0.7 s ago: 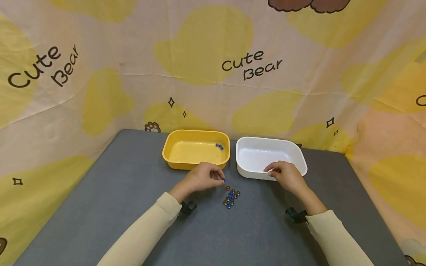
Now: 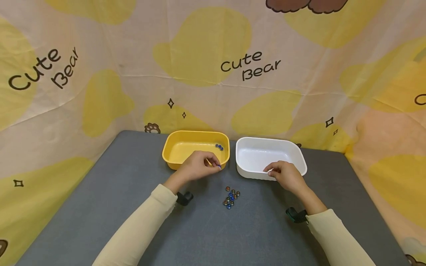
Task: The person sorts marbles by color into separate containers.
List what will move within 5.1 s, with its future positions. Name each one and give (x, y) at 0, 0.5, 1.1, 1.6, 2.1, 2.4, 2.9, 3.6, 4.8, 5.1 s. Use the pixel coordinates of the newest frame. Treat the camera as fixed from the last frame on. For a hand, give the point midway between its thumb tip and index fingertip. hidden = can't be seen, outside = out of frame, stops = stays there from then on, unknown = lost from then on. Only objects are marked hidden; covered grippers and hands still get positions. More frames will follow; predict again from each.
blue marble: (220, 167) (213, 155) (208, 151) (204, 150) (202, 151) (202, 152) (201, 154) hidden hidden (200, 153)
left hand: (217, 169) (211, 157) (205, 152) (202, 151) (200, 152) (199, 152) (198, 154) (197, 153) (200, 151) (201, 153)

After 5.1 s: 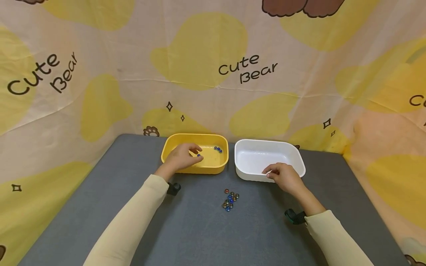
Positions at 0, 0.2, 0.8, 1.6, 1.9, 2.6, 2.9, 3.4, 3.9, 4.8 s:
left hand: (200, 155) (202, 157) (212, 166) (224, 184) (226, 189) (227, 196) (227, 197) (228, 197) (228, 197) (227, 192)

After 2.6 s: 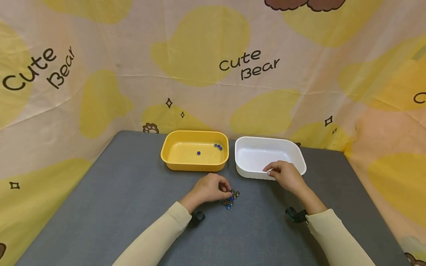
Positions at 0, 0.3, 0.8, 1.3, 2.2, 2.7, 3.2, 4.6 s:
blue marble: (230, 194) (230, 194) (230, 194) (230, 193) (229, 188) (227, 181) (220, 170) (198, 150)
left hand: (227, 194) (227, 195) (228, 195) (228, 195) (227, 190) (226, 181) (219, 171) (195, 151)

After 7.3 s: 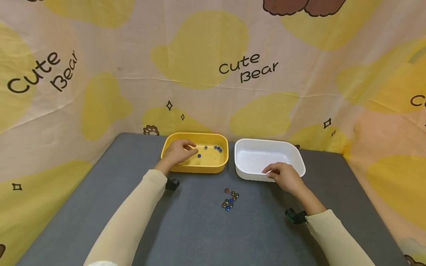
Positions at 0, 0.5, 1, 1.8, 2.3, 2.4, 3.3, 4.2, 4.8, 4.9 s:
left hand: (194, 149) (193, 151) (196, 155) (212, 176) (220, 186) (222, 188) (230, 198) (231, 202) (231, 197) (231, 193)

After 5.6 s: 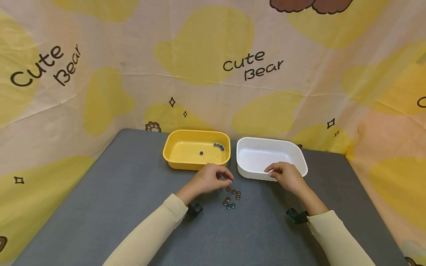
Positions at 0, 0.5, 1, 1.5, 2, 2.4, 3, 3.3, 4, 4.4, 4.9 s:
blue marble: (231, 181) (222, 171) (210, 159) (203, 155) (200, 153) (199, 149) (198, 148) (198, 149) (196, 153) (199, 151) (205, 148)
left hand: (229, 182) (221, 172) (210, 161) (202, 157) (198, 155) (197, 150) (196, 149) (197, 150) (195, 154) (195, 151) (195, 150)

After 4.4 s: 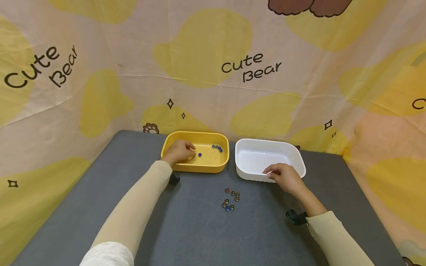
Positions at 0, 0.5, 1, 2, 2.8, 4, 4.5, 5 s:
blue marble: (228, 209) (228, 209) (228, 209) (228, 209) (228, 209) (229, 207) (229, 207) (230, 195)
left hand: (193, 153) (193, 152) (192, 153) (204, 171) (221, 195) (227, 209) (227, 208) (228, 196)

